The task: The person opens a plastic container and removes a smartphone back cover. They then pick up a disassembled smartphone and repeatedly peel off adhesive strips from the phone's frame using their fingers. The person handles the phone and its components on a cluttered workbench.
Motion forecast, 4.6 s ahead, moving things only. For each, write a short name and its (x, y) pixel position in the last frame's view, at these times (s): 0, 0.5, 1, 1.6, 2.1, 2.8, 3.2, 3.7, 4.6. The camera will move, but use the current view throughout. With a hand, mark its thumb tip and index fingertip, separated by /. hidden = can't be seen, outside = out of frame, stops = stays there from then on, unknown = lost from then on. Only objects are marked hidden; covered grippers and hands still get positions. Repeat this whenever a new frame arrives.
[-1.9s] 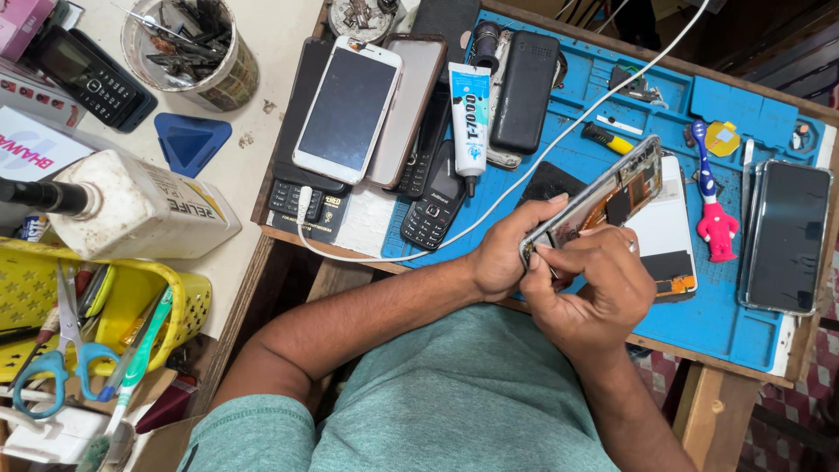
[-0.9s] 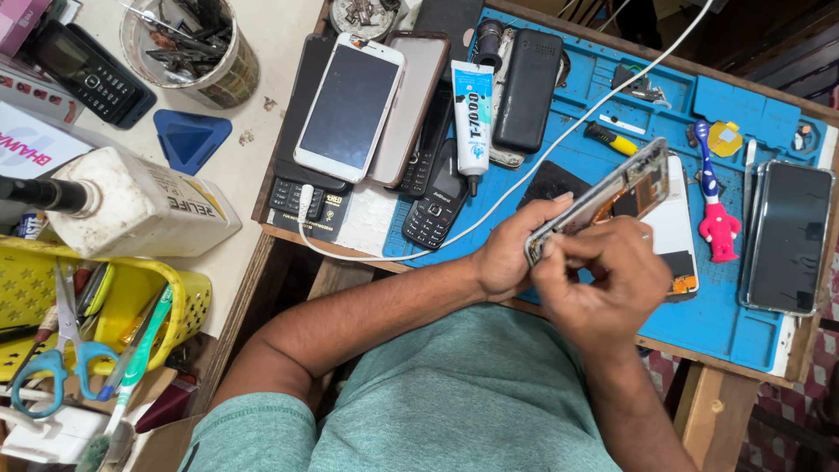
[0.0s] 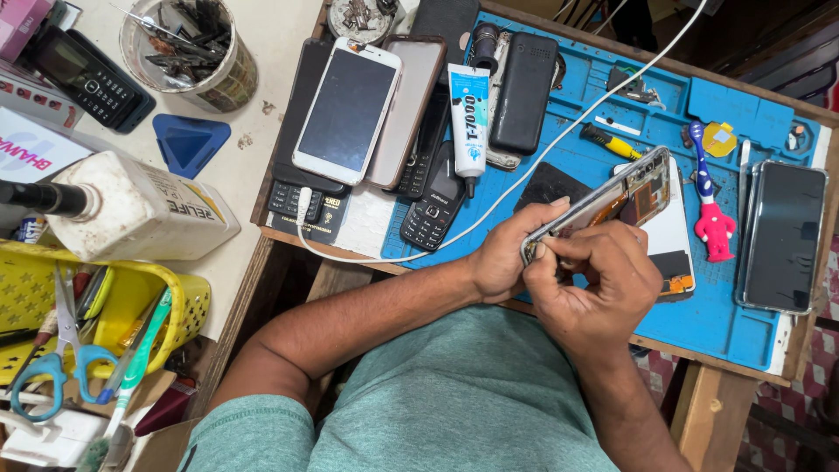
disassembled smartphone with orange flex cables: (603, 207) (603, 217) (588, 235) (590, 248) (597, 251) (561, 255) (554, 267) stops
left hand: (559, 200)/(597, 236) (561, 206)/(595, 253) (564, 203)/(610, 244) (557, 213)/(613, 251) (558, 212)/(634, 235) (556, 209)/(615, 236) (567, 213)/(612, 247) (565, 216)/(603, 264) (564, 224)/(602, 255)
right hand: (540, 248)/(557, 248) (564, 241)/(581, 244) (614, 213)/(626, 221) (652, 203)/(662, 209) (728, 190)/(727, 201) (672, 197)/(678, 196) (632, 211)/(644, 206) (615, 219)/(631, 214) (620, 208)/(635, 214)

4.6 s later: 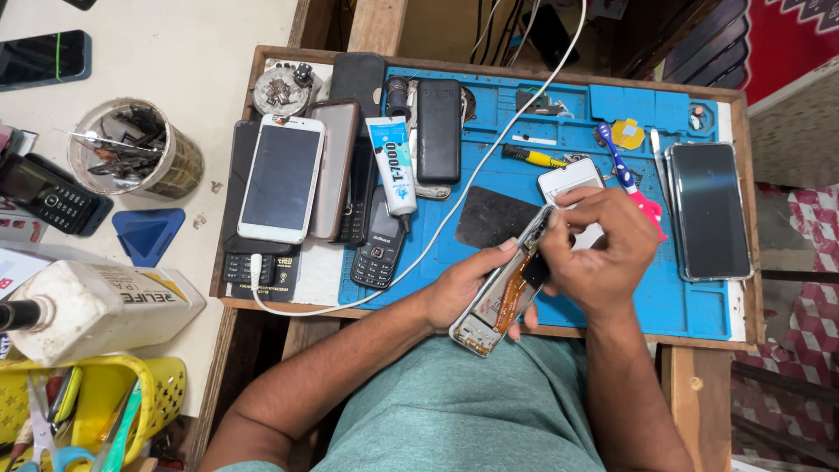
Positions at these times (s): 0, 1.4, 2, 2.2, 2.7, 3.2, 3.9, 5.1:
disassembled smartphone with orange flex cables: (507, 286) (511, 275) (509, 260) (507, 259) (510, 266) (505, 276) (503, 284) (498, 285)
left hand: (509, 239)/(554, 260) (488, 217)/(553, 242) (470, 199)/(543, 217) (463, 195)/(543, 211) (483, 205)/(547, 222) (486, 209)/(549, 234) (491, 215)/(543, 237) (491, 216)/(546, 231)
right hand: (550, 216)/(563, 219) (610, 197)/(603, 196) (591, 194)/(593, 192) (594, 193)/(596, 191) (559, 196)/(576, 187) (531, 198)/(545, 191) (517, 208)/(528, 216) (520, 209)/(538, 214)

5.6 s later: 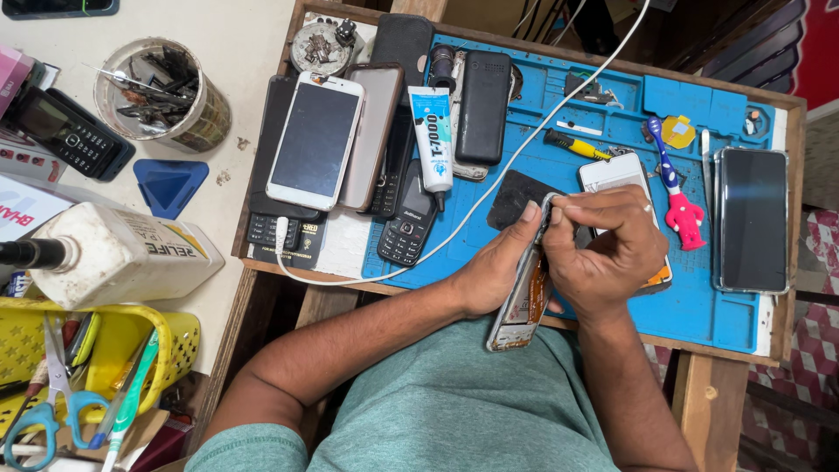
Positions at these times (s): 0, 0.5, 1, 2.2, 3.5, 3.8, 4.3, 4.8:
disassembled smartphone with orange flex cables: (526, 277) (529, 277) (527, 280) (535, 267) (532, 250) stops
left hand: (530, 208)/(573, 230) (529, 206)/(575, 228) (527, 210)/(570, 245) (509, 187)/(582, 196) (477, 187)/(563, 192) stops
right hand: (558, 202)/(576, 212) (567, 198)/(585, 203) (557, 206)/(576, 211) (658, 187)/(668, 193) (567, 185)/(576, 185) (555, 190)/(567, 196) (570, 188)/(579, 193) (556, 188)/(568, 192)

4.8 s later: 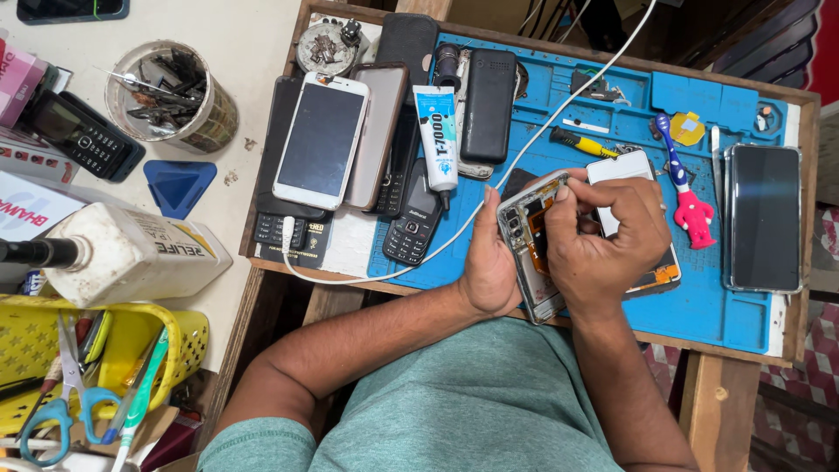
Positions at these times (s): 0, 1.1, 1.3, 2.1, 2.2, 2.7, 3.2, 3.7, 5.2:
disassembled smartphone with orange flex cables: (535, 249) (522, 230) (526, 247) (532, 250) (534, 253) (537, 213) (533, 214) (528, 236) (542, 257)
left hand: (486, 185)/(573, 186) (490, 184)/(574, 184) (495, 184)/(577, 187) (500, 183)/(585, 191) (501, 183)/(587, 188) (498, 186)/(586, 186) (499, 190)/(580, 208) (500, 186)/(577, 193) (474, 172)/(578, 187)
right hand: (563, 188)/(575, 192) (531, 203)/(547, 211) (545, 202)/(561, 207) (556, 192)/(567, 206) (561, 192)/(571, 207) (526, 221)/(541, 223) (517, 224)/(528, 227) (534, 204)/(550, 211) (643, 195)/(644, 206)

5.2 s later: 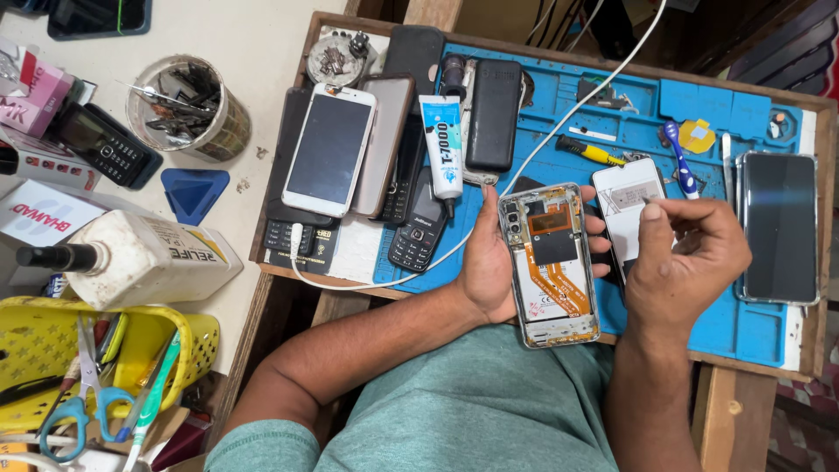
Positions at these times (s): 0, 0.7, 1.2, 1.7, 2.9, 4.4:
disassembled smartphone with orange flex cables: (549, 266) (583, 282) (573, 267) (586, 237) (586, 223) (570, 251)
left hand: (481, 181)/(586, 196) (494, 180)/(574, 225) (553, 222)/(604, 254) (546, 217)/(586, 246) (548, 217)/(601, 211) (535, 228)/(600, 223)
right hand: (653, 205)/(655, 216) (679, 236)/(684, 244) (589, 259)/(599, 257) (520, 269)/(527, 258) (539, 257)/(552, 260) (629, 207)/(642, 204)

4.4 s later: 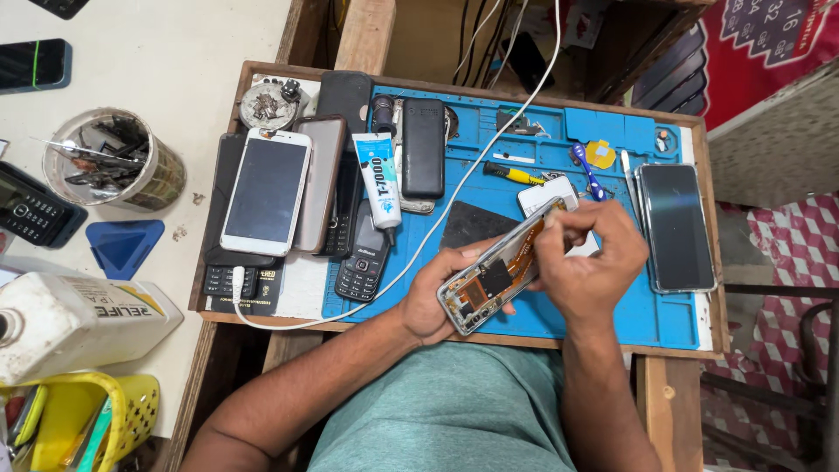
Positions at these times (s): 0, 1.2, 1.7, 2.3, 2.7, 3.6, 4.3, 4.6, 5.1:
disassembled smartphone with orange flex cables: (506, 267) (506, 273) (504, 277) (504, 279) (505, 273) (500, 265) (473, 276) (473, 276) (472, 266)
left hand: (472, 249)/(530, 239) (470, 246)/(533, 243) (477, 260)/(536, 251) (483, 268)/(535, 254) (467, 259)/(527, 244) (450, 264)/(518, 225) (456, 238)/(509, 247) (454, 236)/(507, 221) (450, 221)/(499, 206)
right hand: (550, 222)/(561, 219) (568, 222)/(574, 219) (565, 212)/(572, 213) (567, 214)/(574, 219) (611, 213)/(617, 218) (628, 214)/(627, 219) (621, 203)/(620, 198) (605, 201)/(615, 194) (606, 226)/(613, 229)

